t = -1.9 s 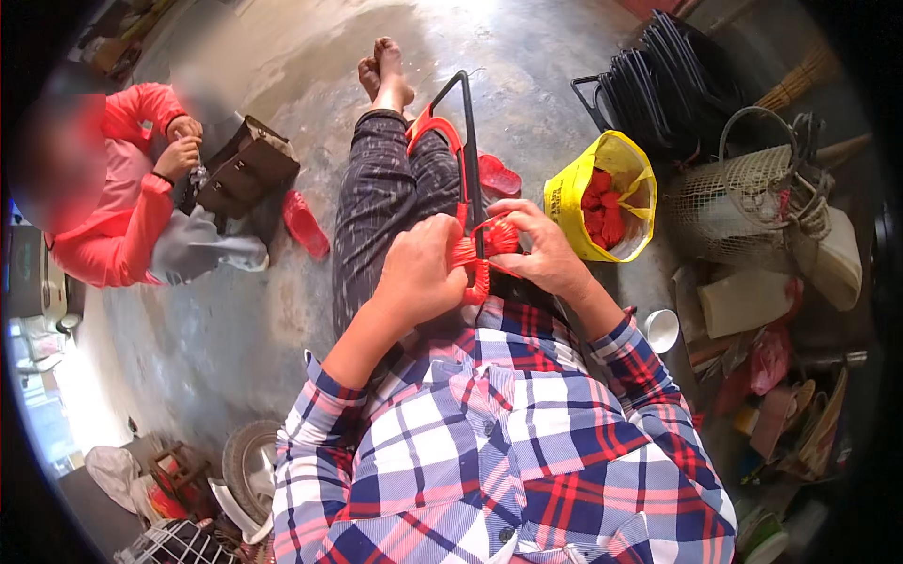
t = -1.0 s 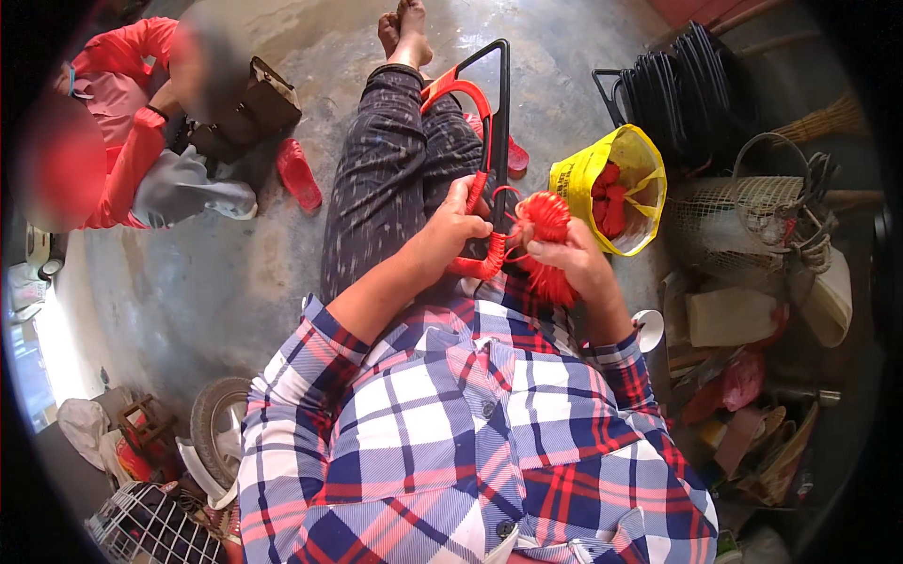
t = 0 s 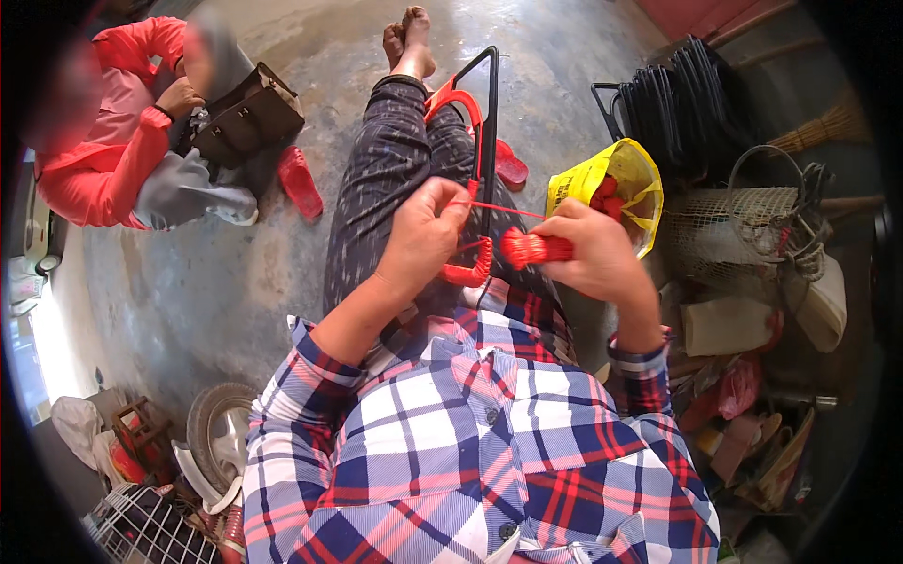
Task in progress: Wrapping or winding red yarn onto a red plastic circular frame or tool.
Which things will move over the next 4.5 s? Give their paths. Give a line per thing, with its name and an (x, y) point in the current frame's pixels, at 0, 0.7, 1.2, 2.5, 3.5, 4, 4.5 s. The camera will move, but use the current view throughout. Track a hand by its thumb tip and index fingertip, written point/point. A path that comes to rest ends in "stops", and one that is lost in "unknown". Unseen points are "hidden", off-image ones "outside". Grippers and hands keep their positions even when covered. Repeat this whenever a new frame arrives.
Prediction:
bundle of red yarn: (536, 250) (689, 259) (577, 253) (579, 287) (493, 232) (731, 285) (575, 283)
left hand: (469, 202)/(471, 200) (504, 226)/(497, 190) outside/(663, 536) (492, 226)/(485, 197) (464, 244)/(474, 217) (489, 233)/(494, 199) (489, 232)/(498, 201)
right hand: (546, 267)/(541, 236) (714, 254)/(706, 214) (578, 251)/(559, 222) (579, 271)/(571, 258) (498, 253)/(500, 218) (756, 277)/(745, 248) (556, 284)/(538, 264)

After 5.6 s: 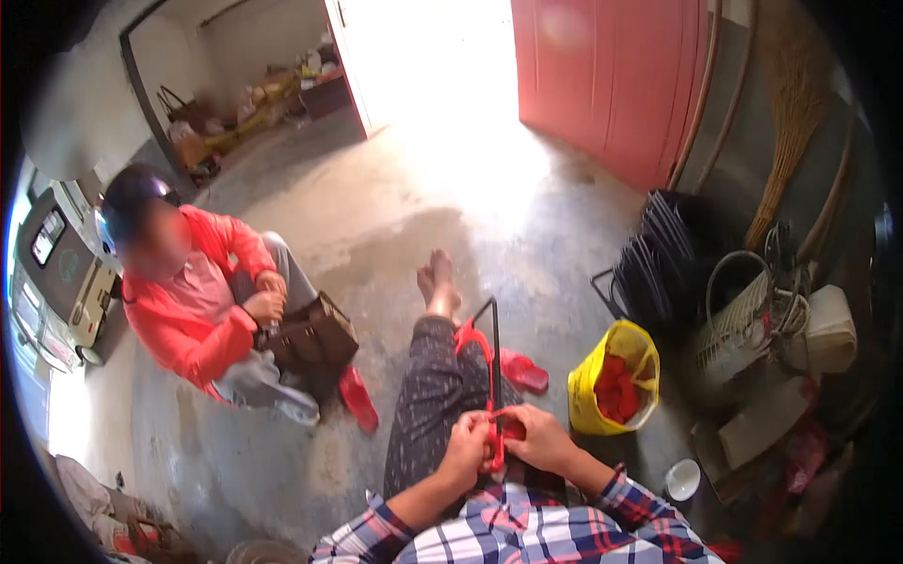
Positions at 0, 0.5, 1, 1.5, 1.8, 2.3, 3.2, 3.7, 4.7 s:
bundle of red yarn: (505, 430) (498, 405) (647, 356) (572, 423) (678, 384) (680, 403) (482, 433) (569, 372) (551, 441)
black metal frame with red plastic piece: (488, 381) (476, 365) (476, 365) (482, 375) (485, 374) (490, 373) stops
left hand: (487, 420)/(493, 420) (498, 415)/(496, 408) (499, 400)/(498, 401) (492, 408)/(511, 413) (498, 408)/(518, 414) (495, 402)/(510, 409) (464, 424)/(468, 413) (493, 407)/(488, 377) (507, 413)/(512, 393)
right hand: (505, 440)/(502, 412) (497, 428)/(493, 398) (677, 335)/(656, 327) (563, 422)/(562, 416) (687, 357)/(685, 359) (692, 376)/(684, 379) (528, 411)/(522, 403) (598, 376)/(591, 358) (544, 442)/(540, 421)

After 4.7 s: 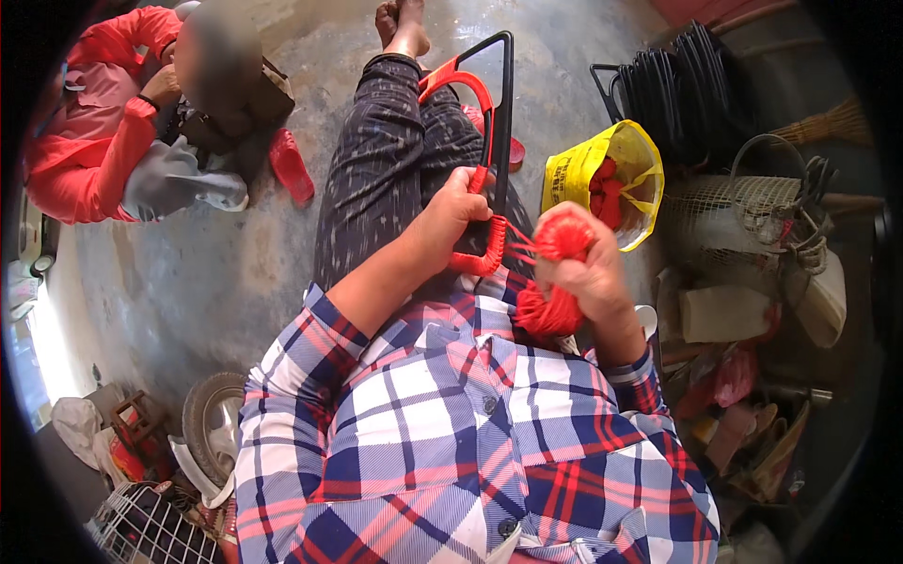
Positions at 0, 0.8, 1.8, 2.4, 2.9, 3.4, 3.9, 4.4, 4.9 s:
bundle of red yarn: (556, 274) (569, 254) (495, 244) (606, 223) (598, 280) (584, 246) (400, 197) (486, 219) (735, 293)
black metal frame with red plastic piece: (485, 152) (489, 128) (489, 128) (480, 152) (481, 152) (517, 141) (517, 141) (479, 147) (482, 152)
left hand: (487, 210)/(494, 182) (437, 175)/(435, 171) (467, 202)/(476, 182) (464, 196)/(459, 159) (483, 196)/(487, 180) (519, 257)/(527, 204) (397, 199)/(410, 154) (453, 212)/(453, 196) (478, 210)/(487, 186)
right hand: (547, 272)/(544, 237) (590, 266)/(582, 241) (490, 261)/(505, 218) (610, 211)/(602, 184) (587, 284)/(593, 270) (582, 249)/(570, 198) (563, 205)/(546, 194) (499, 243)/(502, 208) (762, 266)/(746, 249)

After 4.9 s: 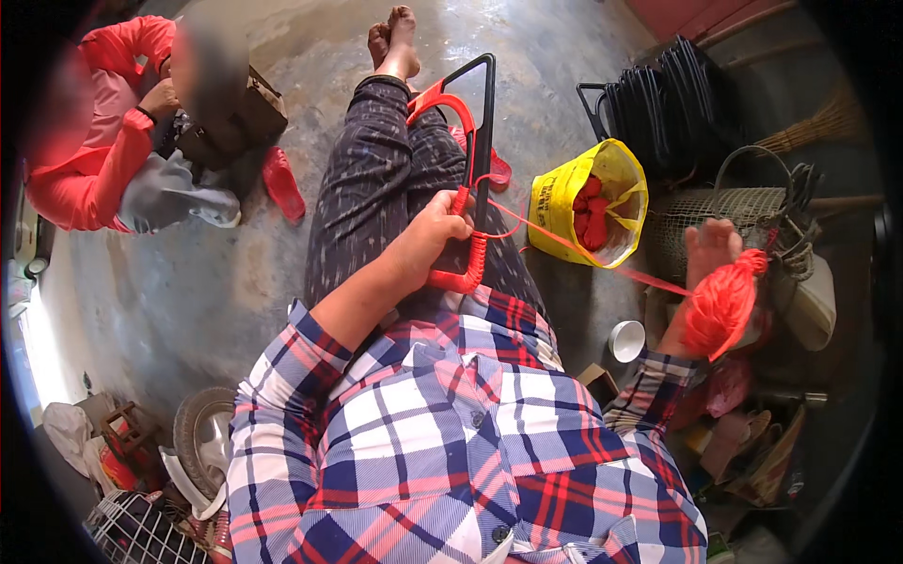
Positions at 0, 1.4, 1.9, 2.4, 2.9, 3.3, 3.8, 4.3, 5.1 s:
bundle of red yarn: (721, 302) (474, 237) (493, 219) (631, 245) (570, 273) (569, 257) (391, 229) (429, 261) (698, 283)
black metal frame with red plastic piece: (468, 172) (461, 170) (472, 153) (464, 169) stops
left hand: (465, 228)/(475, 205) (435, 218)/(447, 225) (454, 191)/(458, 197) (456, 204)/(447, 179) (469, 209)/(471, 194) (470, 221)/(469, 200) (367, 234)/(391, 156) (396, 257)/(419, 232) (460, 221)/(473, 200)
right hand: (747, 273)/(731, 257) (492, 253)/(485, 217) (506, 249)/(518, 197) (640, 222)/(625, 194) (559, 259)/(548, 232) (580, 229)/(546, 207) (519, 289)/(470, 249) (470, 252)/(470, 220) (724, 251)/(707, 224)

